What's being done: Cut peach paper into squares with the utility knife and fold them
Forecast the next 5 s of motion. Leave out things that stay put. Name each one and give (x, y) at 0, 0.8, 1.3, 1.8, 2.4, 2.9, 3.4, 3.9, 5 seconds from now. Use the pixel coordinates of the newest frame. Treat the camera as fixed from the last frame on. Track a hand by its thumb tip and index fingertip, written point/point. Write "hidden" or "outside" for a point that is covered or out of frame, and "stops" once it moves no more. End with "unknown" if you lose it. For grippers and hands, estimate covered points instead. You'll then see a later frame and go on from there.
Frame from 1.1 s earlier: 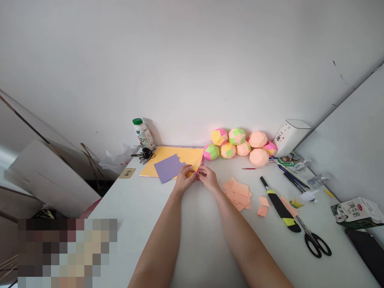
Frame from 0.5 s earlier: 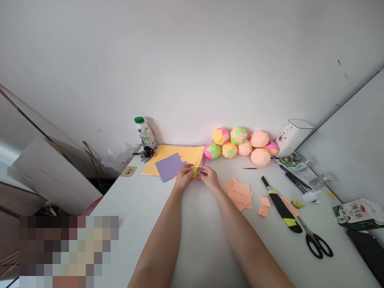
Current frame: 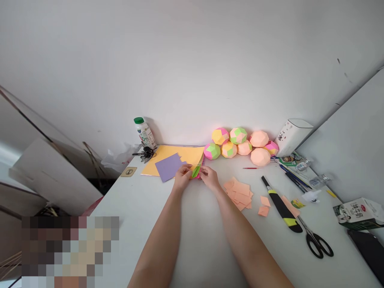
right hand: (199, 173)/(197, 168) (200, 172)/(197, 169) (200, 172)/(197, 168) (200, 172)/(197, 171) (197, 173)/(198, 177) (194, 175)/(190, 175) (193, 176)/(189, 173) stops

